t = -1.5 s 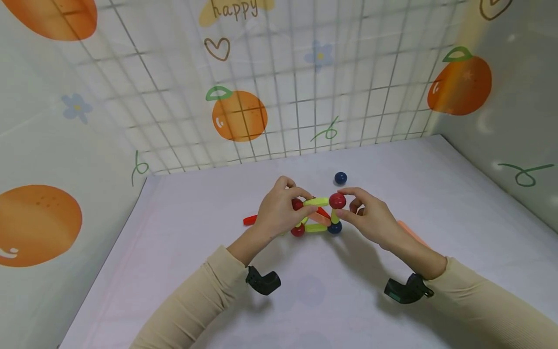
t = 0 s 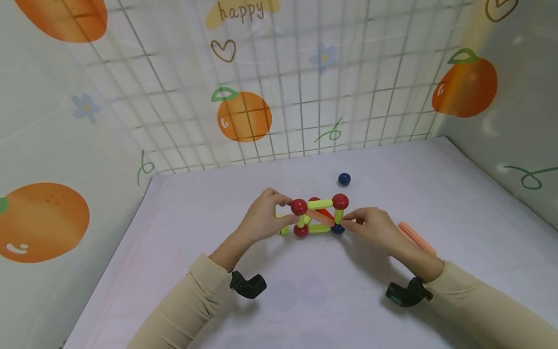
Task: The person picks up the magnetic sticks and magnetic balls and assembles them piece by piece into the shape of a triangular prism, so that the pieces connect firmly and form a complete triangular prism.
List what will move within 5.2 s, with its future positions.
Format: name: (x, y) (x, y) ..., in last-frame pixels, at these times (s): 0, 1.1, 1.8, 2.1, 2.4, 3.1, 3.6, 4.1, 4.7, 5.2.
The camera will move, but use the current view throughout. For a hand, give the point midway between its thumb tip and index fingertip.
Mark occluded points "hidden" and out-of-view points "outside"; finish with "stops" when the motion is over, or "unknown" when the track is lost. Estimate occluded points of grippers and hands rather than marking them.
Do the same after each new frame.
magnetic stick and ball structure: (319, 216) (316, 217) (319, 217) (324, 215) (330, 213) (328, 216) (328, 213) (328, 206) stops
left hand: (295, 213) (294, 220) (289, 226) (296, 233) (309, 241) (313, 247) (323, 247) (302, 225) (250, 222) (255, 221)
right hand: (340, 223) (334, 231) (330, 240) (340, 235) (350, 227) (346, 207) (346, 194) (344, 200) stops

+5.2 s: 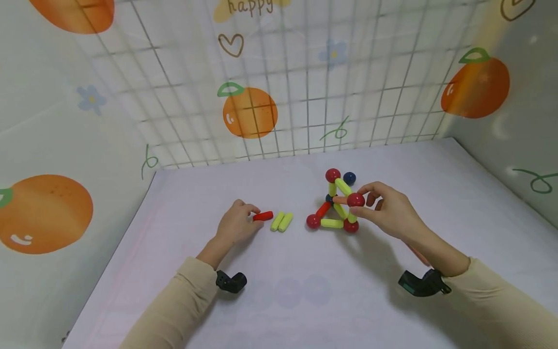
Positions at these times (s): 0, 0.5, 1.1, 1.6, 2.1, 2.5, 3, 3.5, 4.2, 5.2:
magnetic stick and ball structure: (335, 205) (336, 205) (335, 205) (337, 205) (337, 204) (335, 205) (330, 206) (328, 206) (329, 212) (326, 212)
short red magnetic stick: (262, 216) (268, 217) (303, 212) (315, 209) (315, 210) (315, 218) (333, 229) (334, 229) (347, 230) (348, 225)
left hand: (259, 219) (264, 221) (301, 218) (314, 214) (315, 215) (315, 223) (324, 231) (307, 210) (305, 224) (304, 230)
right hand: (353, 203) (353, 203) (353, 203) (354, 203) (354, 202) (353, 197) (351, 198) (334, 229) (344, 230) (354, 179)

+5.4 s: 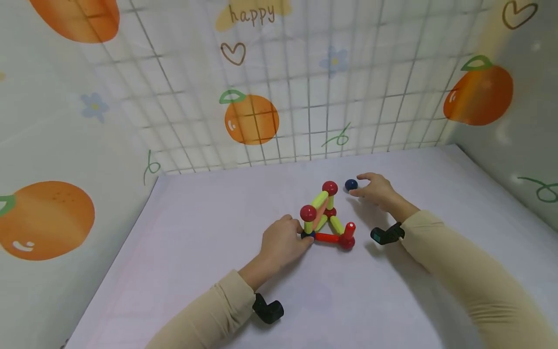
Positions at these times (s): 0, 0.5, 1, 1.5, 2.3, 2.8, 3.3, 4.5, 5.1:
dark blue magnetic ball: (350, 185) (351, 185) (350, 185) (350, 183) (350, 205) (351, 210) (352, 212) (353, 212) (357, 213)
left hand: (306, 237) (305, 239) (305, 239) (305, 239) (305, 239) (305, 238) (304, 236) (305, 212) (308, 213)
right hand: (353, 185) (350, 185) (349, 186) (349, 185) (347, 208) (349, 214) (350, 214) (350, 216) (390, 226)

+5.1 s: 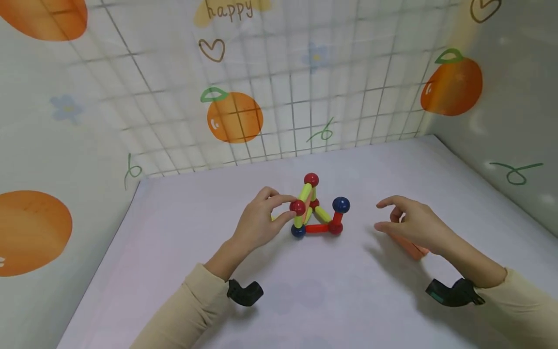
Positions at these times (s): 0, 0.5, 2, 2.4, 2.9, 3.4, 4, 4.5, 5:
long orange magnetic stick: hidden (408, 235) (345, 225) (325, 222) (325, 221) (323, 221) (319, 220) stops
right hand: (374, 217) (414, 237) (351, 233) (332, 231) (332, 231) (334, 228) (330, 224) (328, 222) (339, 206)

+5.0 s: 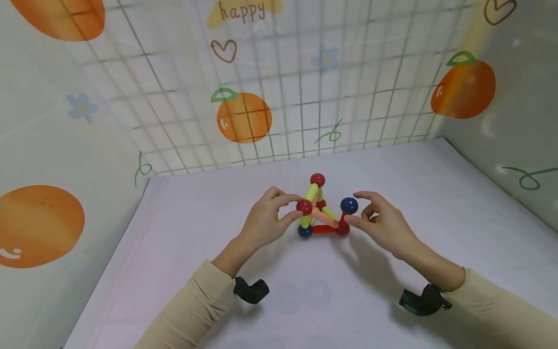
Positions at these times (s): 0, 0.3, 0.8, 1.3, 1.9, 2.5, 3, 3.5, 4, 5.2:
short yellow-green magnetic stick: hidden hidden hidden hidden hidden (275, 223) (273, 221) (280, 204) (320, 196) (326, 204)
left hand: (300, 208) (300, 208) (300, 208) (300, 208) (286, 209) (267, 229) (268, 226) (274, 210) (312, 202) (320, 206)

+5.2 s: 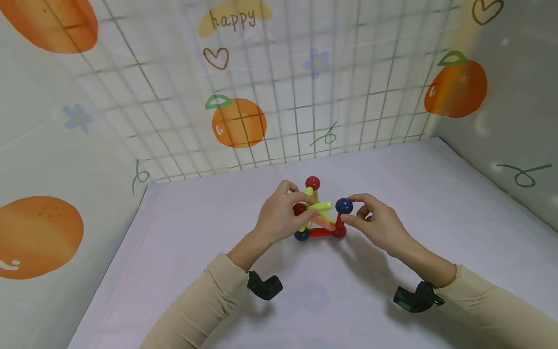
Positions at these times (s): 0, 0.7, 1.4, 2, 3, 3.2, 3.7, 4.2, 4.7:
magnetic stick and ball structure: (321, 212) (321, 213) (321, 213) (310, 210) (312, 201) (312, 201) (303, 197) (307, 195) (315, 200)
short red magnetic stick: (340, 221) (340, 222) (339, 223) (325, 227) hidden hidden hidden hidden hidden
dark blue magnetic ball: (344, 206) (343, 206) (341, 207) (325, 214) (308, 205) (307, 205) (284, 195) (288, 193) (297, 198)
long orange magnetic stick: (323, 222) (324, 223) (324, 224) (307, 220) hidden hidden (294, 196) (298, 195) (306, 198)
long orange magnetic stick: hidden hidden hidden (407, 244) (407, 244) (408, 245) (406, 244) (400, 249) (369, 241)
short yellow-green magnetic stick: (320, 207) (321, 208) (321, 209) (306, 206) (300, 191) (299, 190) (290, 182) (295, 181) (304, 185)
left hand: (314, 209) (315, 209) (313, 209) (290, 200) (308, 208) (308, 207) (282, 196) (290, 194) (298, 199)
right hand: (343, 208) (342, 210) (340, 212) (327, 239) (405, 251) (413, 258) (411, 255) (409, 254) (377, 246)

